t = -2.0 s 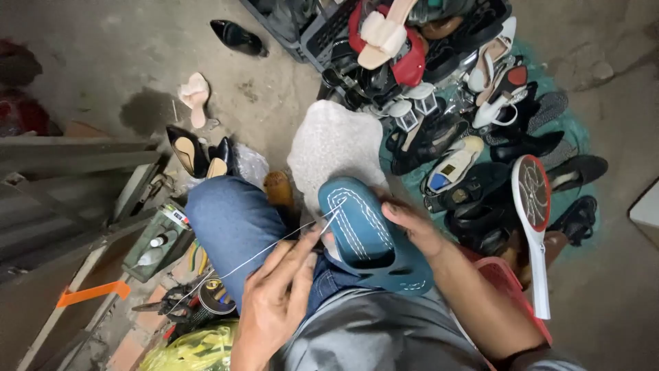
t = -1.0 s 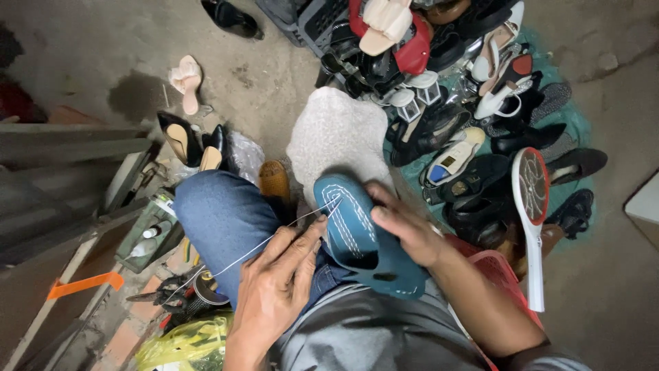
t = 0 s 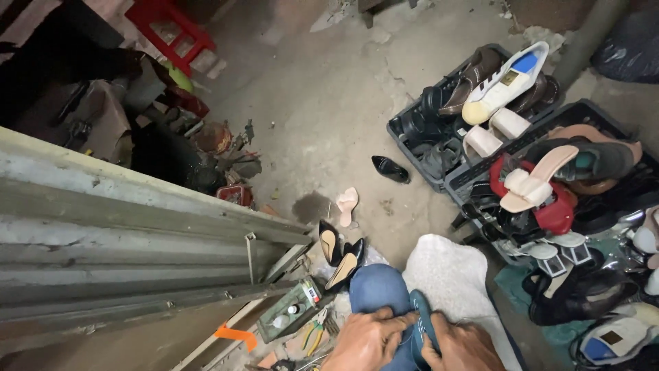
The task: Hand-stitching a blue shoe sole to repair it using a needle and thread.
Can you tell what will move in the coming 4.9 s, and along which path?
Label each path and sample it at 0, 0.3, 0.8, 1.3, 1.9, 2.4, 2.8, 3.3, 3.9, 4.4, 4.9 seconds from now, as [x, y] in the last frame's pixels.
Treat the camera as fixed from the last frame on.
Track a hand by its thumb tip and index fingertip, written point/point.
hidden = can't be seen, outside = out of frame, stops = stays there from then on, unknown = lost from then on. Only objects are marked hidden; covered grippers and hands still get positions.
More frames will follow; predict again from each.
blue slipper with white stitching: [422, 335] [421, 334] [426, 353] [421, 360] [424, 359] [423, 350] [431, 363] [442, 350] [442, 358] [460, 364] outside
stitching awl needle: hidden hidden hidden hidden hidden hidden [361, 334] [377, 334] outside [416, 326] [415, 337]
white thread: hidden hidden [435, 312] [421, 330] [427, 324] [423, 322] [389, 324] [407, 317] [417, 332] [416, 311] [422, 318]
left hand: [397, 330]/[418, 314] [399, 330]/[415, 317] [411, 330]/[406, 323] [400, 333]/[401, 326] [409, 335]/[411, 328] [407, 326]/[394, 333] [376, 336]/[355, 344] [394, 331]/[381, 347] [414, 353]/outside [424, 325]/[417, 318] [423, 336]/[422, 334]
right hand: [429, 343]/[435, 334] [423, 341]/[431, 332] [528, 282]/[542, 271] [442, 351]/[438, 352] [428, 328]/[422, 316] [441, 336]/[420, 321] [437, 318]/[424, 305] [464, 352]/[456, 333] [429, 331]/[430, 302] [452, 322]/[453, 305] [447, 332]/[452, 317]

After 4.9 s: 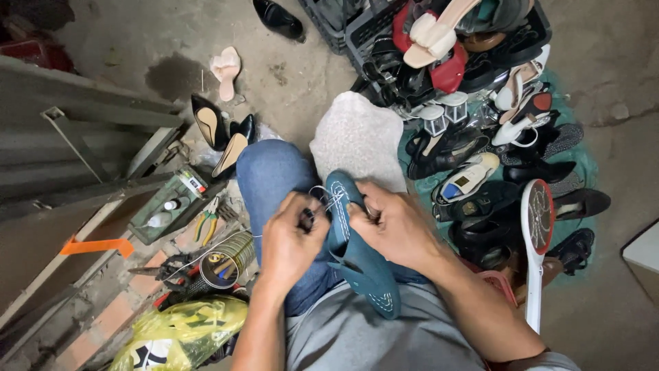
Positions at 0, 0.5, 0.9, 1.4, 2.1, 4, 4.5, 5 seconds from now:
blue slipper with white stitching: [360, 247] [355, 243] [348, 243] [352, 242] [352, 242] [333, 229] stops
stitching awl needle: [314, 214] [320, 204] [277, 235] [301, 221] [313, 205] hidden hidden hidden
white thread: [321, 194] [318, 191] [298, 216] [314, 208] [327, 197] [306, 205] [249, 211] [273, 209]
left hand: [323, 212]/[322, 210] [329, 204]/[329, 195] [284, 237]/[288, 238] [308, 216]/[299, 229] [324, 202]/[321, 199] [294, 201]/[298, 205] unknown
right hand: [349, 204]/[353, 187] [340, 205]/[343, 186] [332, 208]/[331, 185] [340, 207]/[345, 180] [338, 202]/[341, 180] [354, 214]/[368, 231] [387, 214]/[389, 217] [367, 238]/[375, 211]

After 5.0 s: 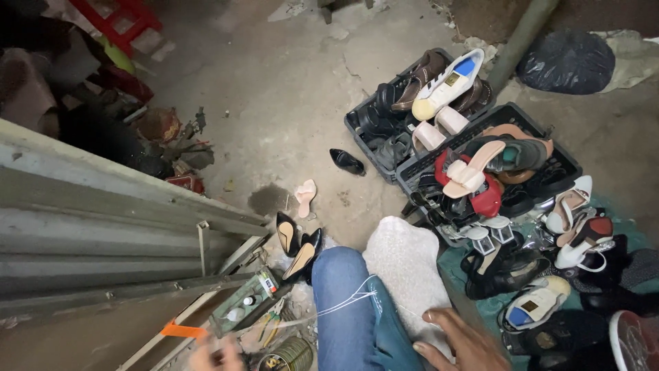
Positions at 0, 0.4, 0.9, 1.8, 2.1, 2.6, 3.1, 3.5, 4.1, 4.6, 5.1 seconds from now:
blue slipper with white stitching: [389, 332] [389, 332] [378, 331] [385, 325] [384, 334] [377, 339] [419, 327] [456, 307] [480, 302] [481, 309] [483, 307]
stitching awl needle: hidden [360, 310] hidden hidden hidden hidden [392, 356] [398, 292] [408, 285] [421, 285] [418, 285]
white thread: [335, 307] [365, 304] [358, 303] [337, 317] [343, 322] [380, 297] [334, 319] [347, 305] [369, 275] [376, 271] [376, 270]
left hand: [231, 332]/[209, 331] [366, 317]/[357, 289] [361, 305]/[367, 300] [393, 336]/[383, 331] [392, 345]/[355, 356] [360, 322]/[338, 349] [389, 298]/[376, 324] [406, 306]/[405, 322] [397, 312]/[402, 291] [411, 307]/[416, 287] [400, 307]/[413, 285]
right hand: [419, 344]/[426, 318] outside/[418, 327] [399, 362]/[391, 326] [514, 288]/[519, 297] [447, 309]/[446, 278] [450, 338]/[465, 362] [454, 357]/[436, 298] [471, 345]/[469, 339] [513, 317]/[510, 290] [514, 329]/[517, 298] [510, 338]/[505, 292]

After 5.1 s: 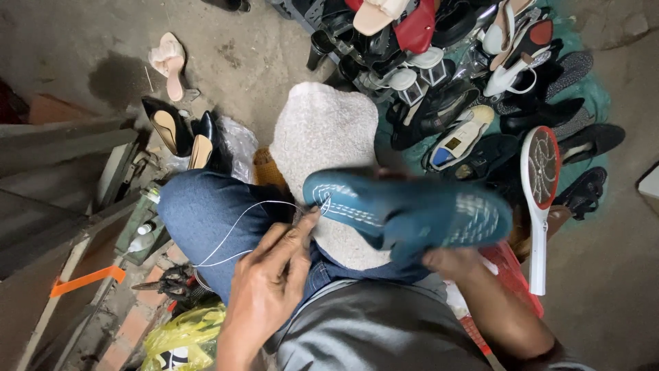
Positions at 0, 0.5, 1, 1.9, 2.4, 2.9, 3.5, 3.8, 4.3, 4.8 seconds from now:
blue slipper with white stitching: [407, 213] [347, 263] [316, 297] [322, 291] [310, 272] [292, 247] [304, 253] [310, 248] [304, 238] [298, 242]
stitching awl needle: [321, 209] hidden hidden hidden hidden [254, 228] [242, 242] [265, 239] [262, 247] [272, 257]
white thread: [257, 206] [263, 201] [325, 225] [194, 286] [292, 238] [261, 223] [238, 226] [228, 233] [251, 228] [245, 238]
left hand: [300, 247]/[314, 212] [305, 225]/[315, 202] [286, 244]/[292, 245] [281, 251]/[274, 268] [268, 246]/[267, 248] [265, 236]/[244, 250] [254, 247]/[232, 273] [257, 260]/[260, 246] [271, 248]/[255, 224] [260, 247]/[264, 264]
right hand: [437, 256]/[435, 190] [360, 309]/[348, 232] [375, 298]/[308, 282] [341, 275]/[331, 277] [311, 239]/[290, 216] [318, 221]/[259, 215] [328, 237]/[311, 233] [367, 259]/[339, 264] [294, 282]/[292, 216] [287, 282]/[282, 228]

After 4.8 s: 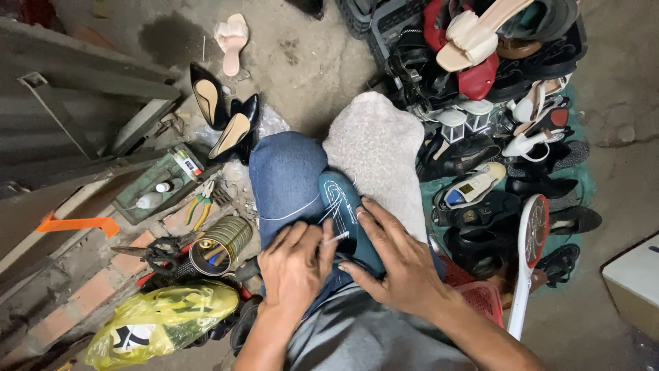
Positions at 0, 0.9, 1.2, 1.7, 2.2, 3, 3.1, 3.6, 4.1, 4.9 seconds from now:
blue slipper with white stitching: [355, 232] [355, 251] [369, 242] [355, 247] [360, 247] [361, 248] [362, 248] [357, 265] [413, 242] [420, 219]
stitching awl needle: [338, 238] [287, 276] [183, 290] [259, 271] [328, 255] hidden hidden hidden hidden [341, 241]
white thread: [329, 211] [315, 237] [279, 245] [306, 213] [334, 217] [340, 238] [344, 244] [333, 243] [300, 243] [300, 239]
left hand: [331, 226]/[325, 243] [300, 290]/[294, 277] [181, 297]/[184, 306] [254, 253]/[242, 233] [314, 255]/[325, 227] [354, 276]/[346, 256] [358, 277]/[343, 290] [333, 262]/[309, 292] [396, 239]/[368, 270] [339, 275]/[348, 258]
right hand: [344, 266]/[360, 212] [343, 278]/[359, 225] [352, 279]/[384, 219] [343, 275]/[361, 205] [416, 277]/[409, 267] [464, 237]/[478, 225] [434, 238]/[447, 216] [467, 272]/[456, 301] [447, 272]/[425, 221] [490, 249]/[482, 230]

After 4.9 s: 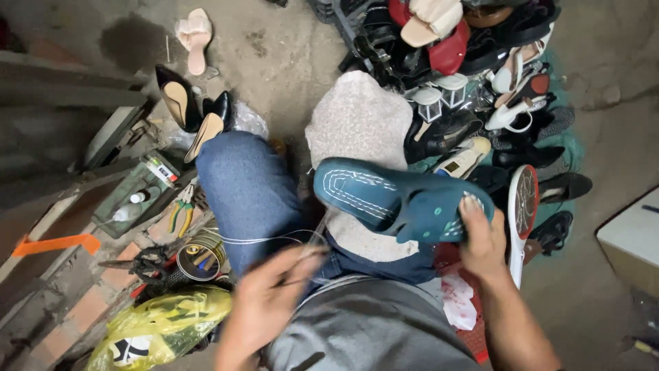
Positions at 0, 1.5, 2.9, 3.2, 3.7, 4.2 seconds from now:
blue slipper with white stitching: [404, 203] [413, 201] [331, 261] [316, 270] [327, 263] [326, 254]
stitching awl needle: [316, 235] [360, 192] hidden hidden hidden hidden
white thread: [270, 238] [302, 203] [375, 218] [344, 203] [337, 200] [335, 207]
left hand: [316, 270]/[325, 252] [343, 231]/[352, 199] [306, 230]/[321, 206] [290, 234]/[298, 223] [298, 225]/[305, 213] [307, 218]/[304, 214]
right hand: [475, 226]/[465, 207] [486, 190]/[463, 197] [346, 300]/[365, 247] [424, 196]/[439, 201] [361, 250]/[356, 254] [336, 221]/[328, 189]

